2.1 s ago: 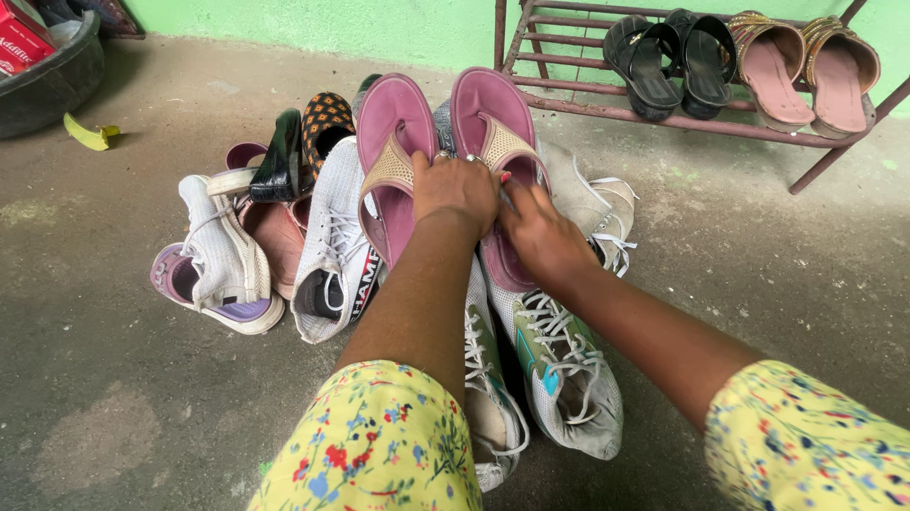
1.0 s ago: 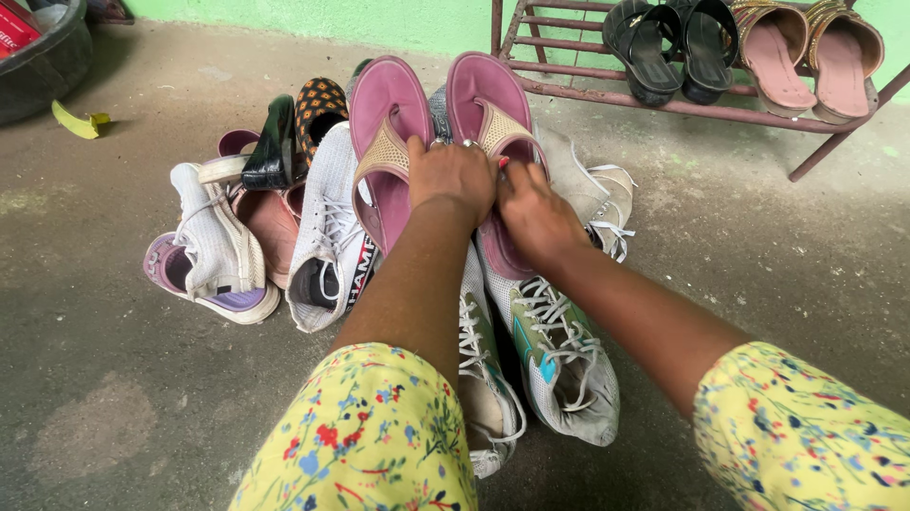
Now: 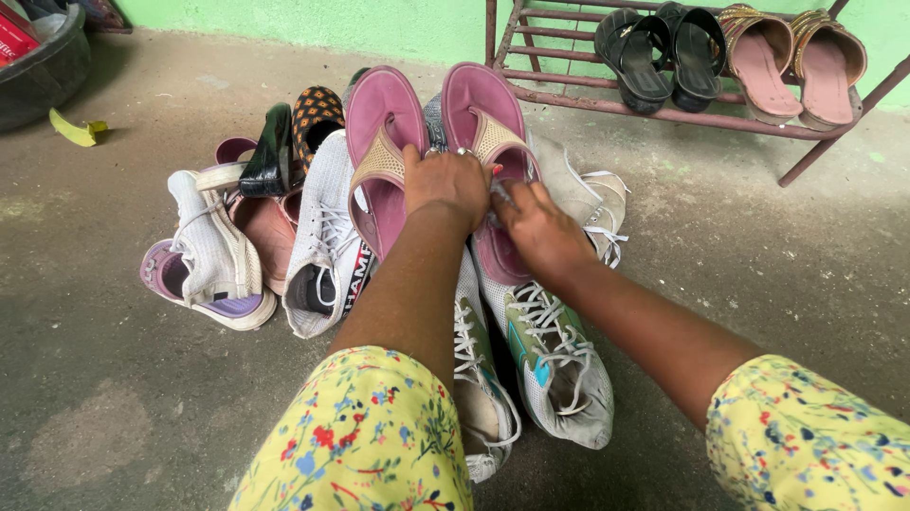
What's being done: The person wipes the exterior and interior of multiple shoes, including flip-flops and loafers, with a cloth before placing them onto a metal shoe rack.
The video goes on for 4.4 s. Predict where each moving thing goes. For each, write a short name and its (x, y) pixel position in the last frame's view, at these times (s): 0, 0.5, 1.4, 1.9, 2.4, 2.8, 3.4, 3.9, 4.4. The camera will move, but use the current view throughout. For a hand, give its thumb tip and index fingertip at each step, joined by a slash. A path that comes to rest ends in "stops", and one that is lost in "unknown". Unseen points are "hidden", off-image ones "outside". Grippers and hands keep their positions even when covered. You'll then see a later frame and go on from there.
pink flip-flop with beige strap: (491, 149) (493, 161) (500, 175) (502, 177) (505, 180) stops
white wiping cloth: (499, 189) (507, 193) (529, 143) (556, 171) (550, 168) (546, 133) (567, 129) (523, 136) (537, 132)
left hand: (489, 166)/(467, 187) (487, 161)/(469, 183) (488, 173)/(466, 184) (484, 175)/(464, 188) (489, 175)/(468, 187) (489, 174)/(468, 186) (511, 216)/(479, 182) (518, 218)/(494, 174) (523, 217)/(506, 170)
right hand: (524, 229)/(502, 198) (529, 197)/(496, 181) (559, 165)/(524, 135) (560, 190)/(556, 166) (553, 190)/(542, 159) (552, 150)/(545, 122) (574, 141)/(565, 111) (514, 154)/(513, 135) (532, 139)/(526, 124)

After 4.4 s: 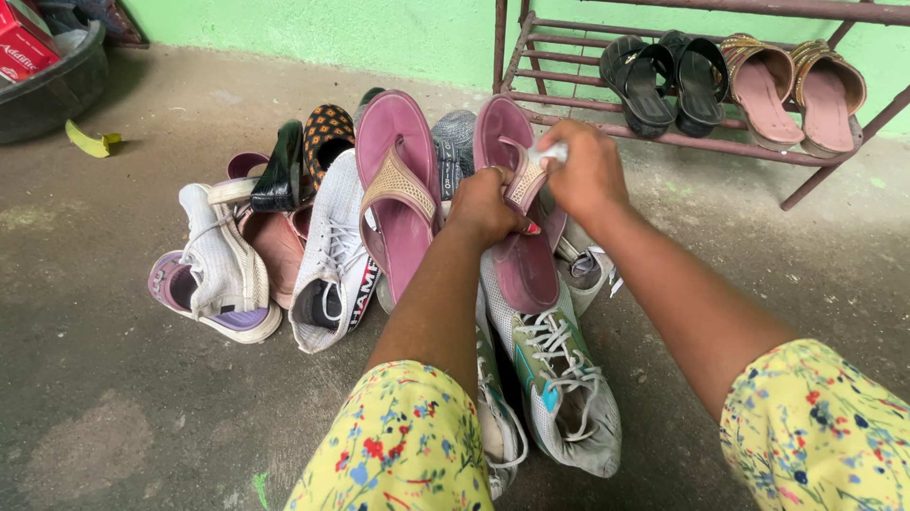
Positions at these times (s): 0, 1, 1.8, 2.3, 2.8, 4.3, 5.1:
pink flip-flop with beige strap: (518, 202) (518, 204) (522, 205) (520, 204) (517, 209) (540, 206) (526, 212)
white wiping cloth: (549, 153) (550, 167) (566, 165) (567, 179) (528, 173) (566, 158) (542, 192)
left hand: (532, 234)/(516, 188) (521, 247)/(504, 201) (522, 249)/(502, 200) (526, 247)/(505, 200) (517, 247)/(501, 192) (541, 233)/(542, 179) (527, 248)/(518, 199)
right hand: (543, 159)/(538, 145) (541, 176)/(534, 159) (553, 172)/(555, 161) (571, 187)/(566, 181) (526, 182)/(509, 171) (561, 166)/(561, 149) (541, 190)/(537, 186)

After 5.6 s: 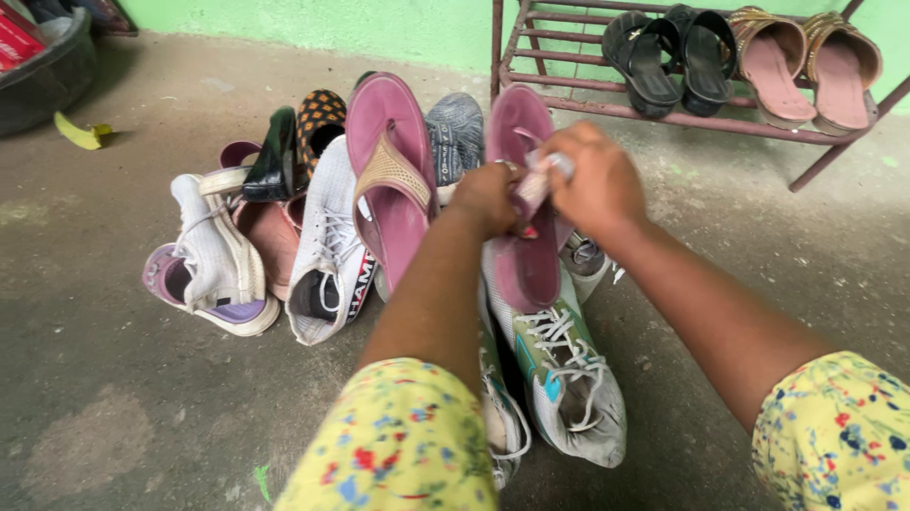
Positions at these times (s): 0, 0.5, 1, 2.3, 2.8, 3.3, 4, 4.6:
pink flip-flop with beige strap: (526, 199) (520, 199) (519, 198) (526, 175) (535, 183) (521, 181) (517, 167) (518, 174)
white wiping cloth: (555, 166) (538, 177) (524, 195) hidden hidden (515, 253) (524, 224) (517, 224)
left hand: (521, 231)/(525, 177) (518, 236)/(513, 182) (522, 229)/(511, 179) (518, 185)/(502, 180) (535, 189)/(505, 175) (526, 180)/(500, 191) (511, 177)/(491, 173) (503, 193)/(491, 163)
right hand: (550, 167)/(541, 158) (537, 179)/(525, 174) (528, 185)/(516, 177) (508, 254)/(501, 242) (494, 281)/(495, 265) (518, 253)/(496, 251) (537, 234)/(518, 212) (534, 231)/(513, 217)

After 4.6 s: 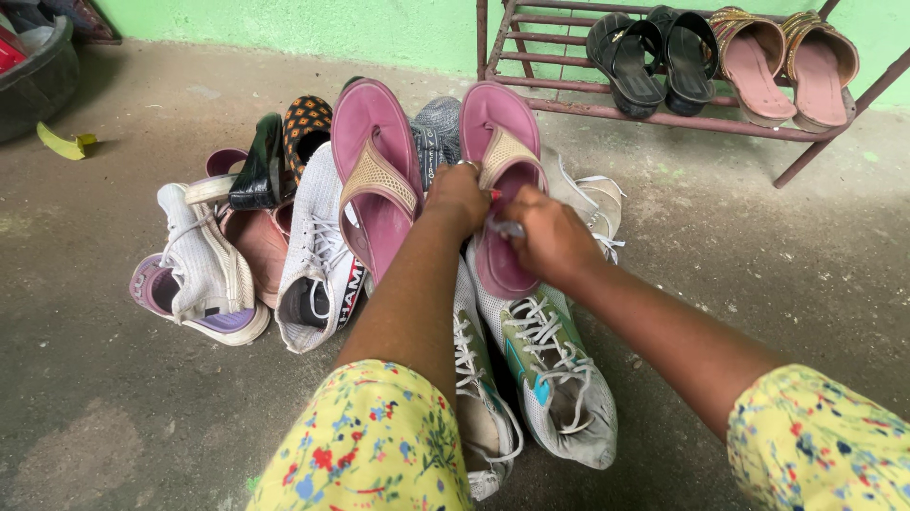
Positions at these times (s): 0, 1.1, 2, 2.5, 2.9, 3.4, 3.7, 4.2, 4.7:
pink flip-flop with beige strap: (505, 177) (504, 181) (503, 178) (507, 215) (518, 233) (530, 178) (507, 212) (491, 207) (508, 221)
white wiping cloth: (503, 227) (506, 258) (521, 271) (575, 187) (564, 220) (546, 264) (592, 171) (507, 225) (542, 201)
left hand: (490, 196)/(478, 166) (493, 201)/(472, 184) (466, 195)/(464, 176) (482, 170)/(458, 157) (534, 160)/(519, 183) (511, 174)/(502, 181) (477, 174)/(470, 195) (480, 176)/(476, 191) (497, 186)/(476, 196)
right hand: (520, 233)/(500, 220) (517, 266)/(497, 264) (518, 291)/(504, 281) (567, 181)/(561, 171) (549, 201)/(540, 198) (531, 262)/(518, 259) (601, 131)/(580, 143) (489, 244)/(485, 235) (526, 211)/(521, 205)

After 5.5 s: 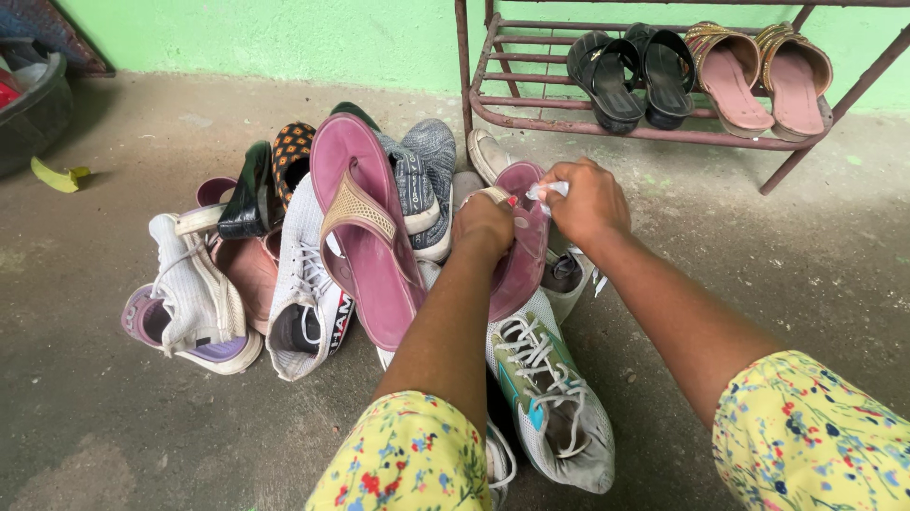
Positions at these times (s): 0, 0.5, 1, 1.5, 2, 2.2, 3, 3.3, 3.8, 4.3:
pink flip-flop with beige strap: (519, 238) (501, 210) (500, 211) (506, 211) (518, 154) (543, 153) (513, 81) outside outside outside
pink flip-flop with beige strap: (364, 227) (364, 227) (368, 231) (373, 232) (403, 116) (469, 120) (423, 60) outside (366, 1) outside
white wiping cloth: (549, 192) (535, 205) (551, 259) (563, 279) (572, 239) (588, 228) (560, 144) (527, 77) (494, 64) outside
left hand: (509, 200)/(494, 209) (498, 200)/(476, 202) (338, 186)/(304, 249) (401, 268)/(353, 275) (377, 165)/(351, 170) (423, 161)/(400, 161) (392, 95)/(378, 105) (370, 26)/(348, 25) (353, 59)/(346, 82) (437, 44)/outside
right hand: (541, 200)/(543, 191) (522, 214)/(534, 203) (516, 234)/(551, 251) (522, 257)/(532, 272) (550, 219)/(575, 207) (564, 205)/(578, 198) (533, 119)/(538, 126) (510, 44)/(514, 58) (455, 89)/(505, 33) (465, 35)/outside

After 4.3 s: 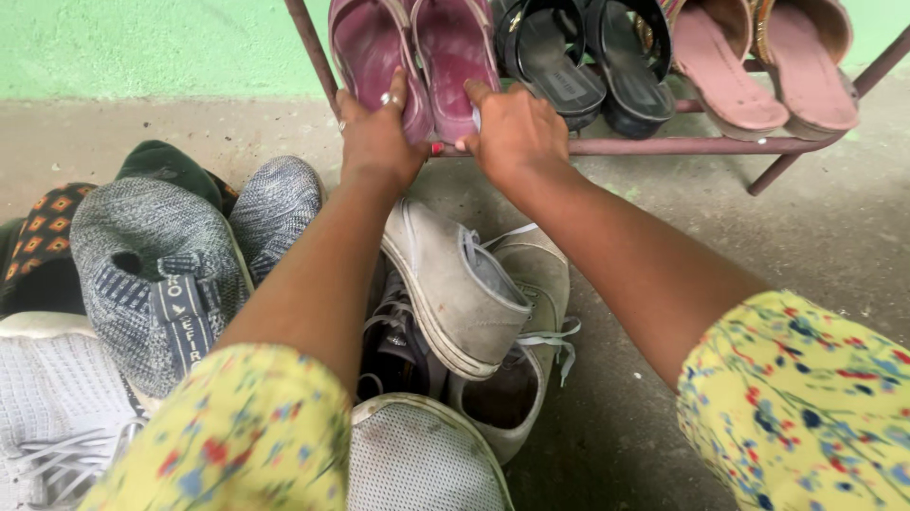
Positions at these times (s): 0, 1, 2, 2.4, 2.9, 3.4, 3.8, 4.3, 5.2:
pink flip-flop with beige strap: (455, 60) (479, 162) stops
pink flip-flop with beige strap: (377, 60) (436, 161) stops
white wiping cloth: (476, 119) (478, 174) (383, 270) (393, 272) (405, 274) (399, 258) (394, 246) (379, 280) (523, 320)
white Champion sneaker: (64, 419) (64, 419) (64, 419) (64, 419) (265, 347) (282, 447) (262, 448) stops
grey knit sneaker: (161, 281) (161, 281) (366, 241) (368, 212) (355, 234) (425, 249) (486, 251) stops
glossy black loafer: (272, 282) (272, 282) (272, 282) (272, 282) (272, 282) (272, 282) (223, 258) (235, 255) (395, 293)
glossy black loafer: (168, 168) (168, 168) (168, 168) (168, 168) (168, 168) (168, 168) (168, 168) (363, 230) (455, 275)
left hand: (437, 151)/(395, 62) (462, 241)/(431, 163) (322, 303)/(308, 283) (298, 279)/(236, 261) (335, 278)/(298, 263) (306, 373)/(281, 376) (279, 305)/(231, 284) (293, 293)/(245, 279) (460, 317)/(426, 327)
right hand: (462, 148)/(467, 85) (477, 196)/(484, 153) (390, 289)/(390, 264) (411, 263)/(380, 222) (419, 287)/(429, 238) (493, 263)/(492, 249) (410, 268)/(411, 223) (380, 301)/(397, 268) (506, 346)/(512, 332)

